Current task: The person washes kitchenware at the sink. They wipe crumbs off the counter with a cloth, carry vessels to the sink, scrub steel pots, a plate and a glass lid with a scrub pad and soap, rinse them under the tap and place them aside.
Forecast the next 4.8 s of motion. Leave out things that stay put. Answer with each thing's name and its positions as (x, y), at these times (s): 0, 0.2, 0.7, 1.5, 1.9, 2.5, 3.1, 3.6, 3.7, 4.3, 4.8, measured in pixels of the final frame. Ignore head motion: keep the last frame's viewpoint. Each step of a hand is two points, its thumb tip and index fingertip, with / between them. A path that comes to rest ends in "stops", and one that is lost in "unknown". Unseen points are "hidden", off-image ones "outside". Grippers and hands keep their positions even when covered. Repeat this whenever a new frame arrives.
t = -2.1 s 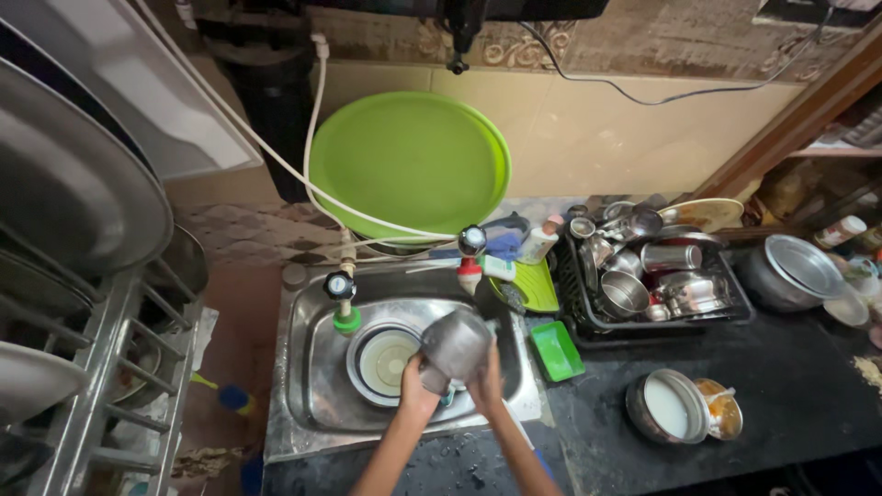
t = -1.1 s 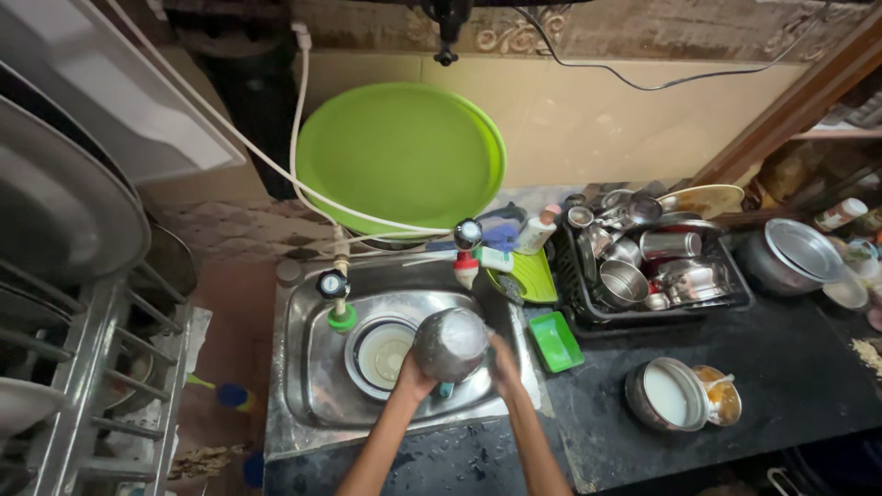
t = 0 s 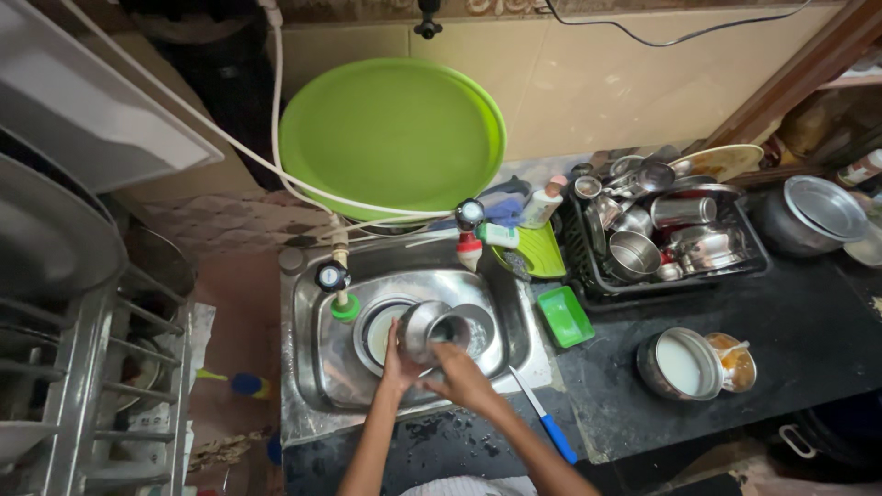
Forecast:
round steel pot: (433, 332) (427, 339) (427, 333) (424, 323) (428, 333) (422, 330) (421, 334) (428, 357) (428, 360) (434, 375) (434, 360)
green scrub pad: hidden hidden hidden hidden (456, 329) (442, 345) (426, 363) (432, 329) (427, 333) (434, 336) (462, 348)
left hand: (391, 322)/(420, 321) (392, 318)/(423, 321) (410, 316)/(421, 321) (393, 314)/(417, 308) (392, 317)/(420, 313) (386, 325)/(415, 320) (380, 321)/(422, 326) (391, 341)/(423, 333) (395, 342)/(423, 331) (410, 341)/(433, 334) (435, 368)/(418, 335)
right hand: (420, 370)/(424, 334) (435, 376)/(425, 357) (419, 380)/(417, 352) (418, 345)/(416, 352) (436, 340)/(433, 337) (429, 341)/(433, 333) (422, 362)/(416, 346) (428, 333)/(423, 335) (423, 337)/(416, 336) (418, 323)/(419, 342) (441, 378)/(429, 368)

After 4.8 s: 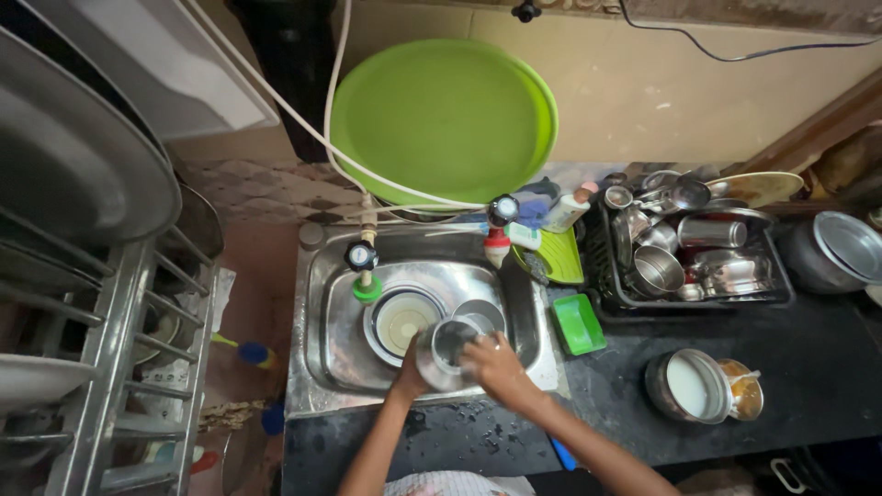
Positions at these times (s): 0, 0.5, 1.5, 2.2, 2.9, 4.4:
round steel pot: (449, 353) (432, 352) (584, 380) (586, 388) (581, 402) (581, 402)
clear round lid: (404, 325) (404, 325) (404, 325) (410, 314) (418, 320) (438, 329)
left hand: (449, 361)/(436, 326) (409, 339)/(420, 336) (416, 324)/(408, 315) (421, 332)/(422, 331) (414, 317)/(417, 317) (430, 328)/(432, 327)
right hand: (458, 372)/(448, 360) (459, 340)/(453, 339) (569, 390)/(573, 384) (578, 393)/(584, 396) (452, 353)/(457, 342) (450, 325)/(456, 327)

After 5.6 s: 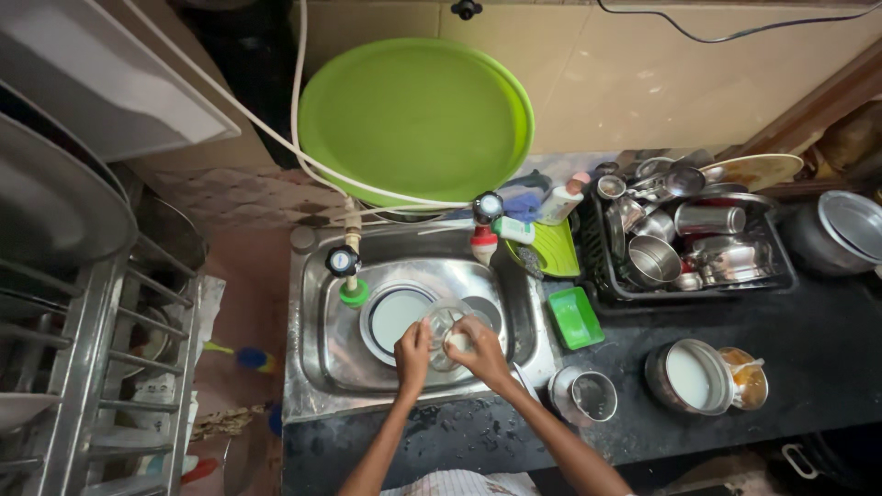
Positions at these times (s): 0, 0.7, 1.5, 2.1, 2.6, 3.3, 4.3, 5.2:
green scrub pad: (459, 336) (480, 344) (564, 316) (564, 302) (495, 332) hidden hidden (461, 316)
clear round lid: (448, 335) (449, 343) (428, 343) (424, 352) (460, 343) (451, 340) (453, 329) (456, 327)
small white cap: (453, 340) (476, 342) (488, 415) stops
left hand: (424, 323)/(428, 336) (433, 320)/(429, 334) (391, 328)/(407, 339) (390, 335)/(409, 343) (424, 326)/(440, 330) (413, 326)/(444, 332) (426, 313)/(445, 316) (431, 309)/(448, 328)
right hand: (449, 348)/(457, 334) (471, 363)/(476, 348) (540, 333)/(552, 321) (558, 295)/(558, 294) (495, 332)/(497, 316) (449, 343)/(443, 312) (468, 303)/(470, 275) (467, 320)/(473, 278)

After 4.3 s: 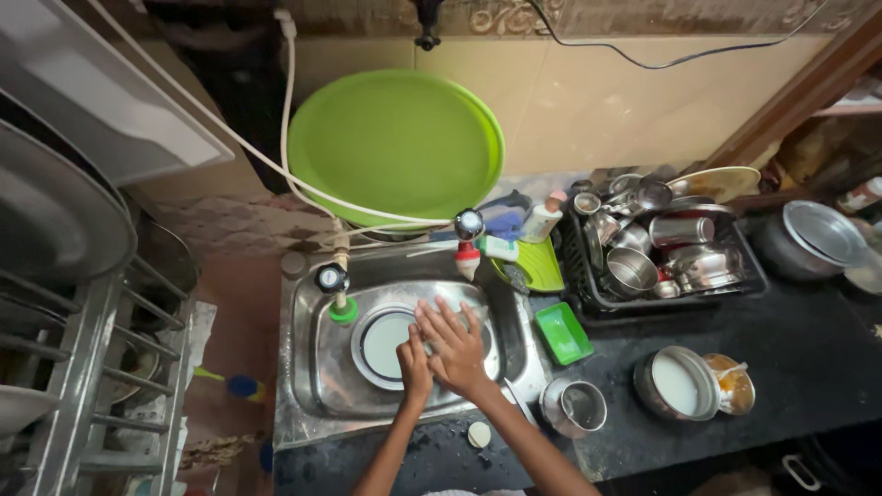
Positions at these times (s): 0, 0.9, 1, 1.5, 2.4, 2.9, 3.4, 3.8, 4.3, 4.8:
green scrub pad: hidden (446, 329) (465, 318) hidden hidden (482, 331) (476, 355) (484, 340) (495, 320) (492, 311)
clear round lid: (441, 344) (444, 342) (448, 335) (446, 341) (452, 345) (460, 375) (435, 344) (455, 347) (466, 342) (456, 333)
left hand: (415, 329)/(434, 332) (420, 325)/(436, 344) (411, 324)/(432, 341) (421, 323)/(437, 321) (421, 327)/(439, 331) (428, 331)/(445, 348) (382, 318)/(405, 326) (444, 325)/(444, 342) (436, 326)/(445, 329) (412, 314)/(422, 318)
right hand: (453, 316)/(454, 289) (452, 331)/(457, 291) (461, 327)/(468, 288) (447, 335)/(437, 310) (463, 317)/(456, 302) (481, 321)/(477, 320) (475, 341)/(479, 330) (470, 344)/(464, 333) (485, 317)/(483, 311) (480, 318)/(481, 308)

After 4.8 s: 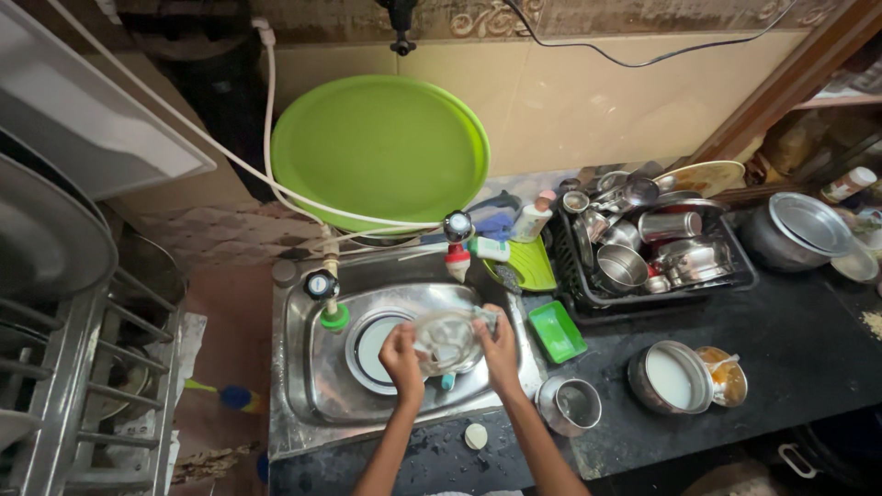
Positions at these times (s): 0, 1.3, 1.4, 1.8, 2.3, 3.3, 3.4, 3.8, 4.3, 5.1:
green scrub pad: (484, 318) (445, 340) (426, 342) (417, 345) (445, 377) (428, 356) (423, 362) (437, 358) stops
clear round lid: (448, 342) (446, 346) (436, 346) (445, 348) (435, 328) (439, 356) (436, 358) (426, 360) (432, 369) (433, 379)
left hand: (404, 323)/(414, 327) (412, 341)/(421, 320) (411, 341)/(420, 319) (412, 343)/(431, 346) (417, 349)/(422, 318) (407, 346)/(416, 337) (405, 343)/(414, 335) (406, 340)/(417, 331) (409, 345)/(418, 338) (410, 353)/(420, 345)
right hand: (472, 326)/(473, 316) (448, 354)/(442, 340) (443, 352)/(441, 340) (436, 365)/(428, 353) (449, 357)/(447, 349) (437, 377)/(426, 369) (441, 380)/(427, 371) (451, 377)/(440, 371) (449, 375)/(443, 365) (445, 367)/(443, 355)

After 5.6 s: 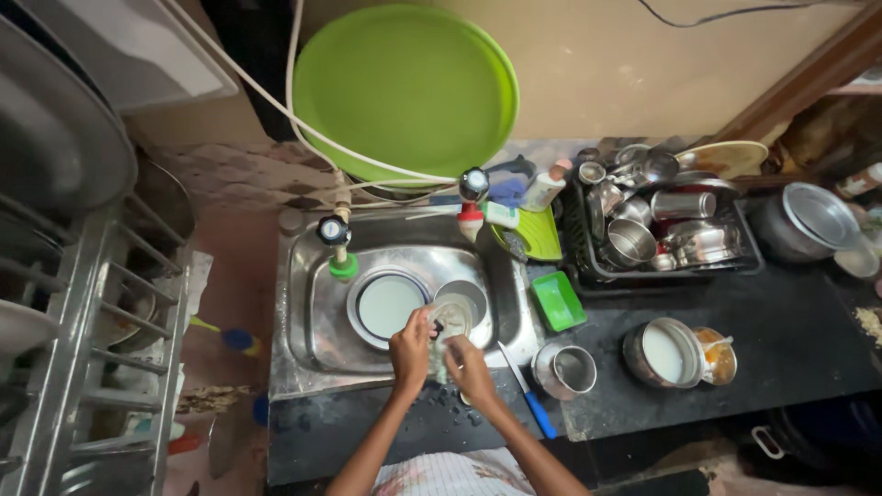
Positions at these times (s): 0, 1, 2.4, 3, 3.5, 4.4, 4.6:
green scrub pad: (444, 358) hidden (440, 314) (452, 295) (444, 321) (453, 328) (462, 321)
clear round lid: (446, 335) (379, 411) (363, 424) stops
small white cap: (466, 397) (469, 395) (435, 332) (444, 324) (436, 329) stops
left hand: (423, 316)/(429, 307) (348, 386)/(350, 389) (441, 322)/(442, 308) (434, 308)/(446, 299) (436, 313)/(443, 304) (431, 306)/(440, 309) (422, 306)/(436, 310)
right hand: (448, 343)/(448, 335) (479, 398)/(475, 378) (434, 290)/(442, 314) (442, 280)/(440, 308) (437, 316)/(438, 310) (456, 340)/(448, 320) (451, 332)/(454, 318)

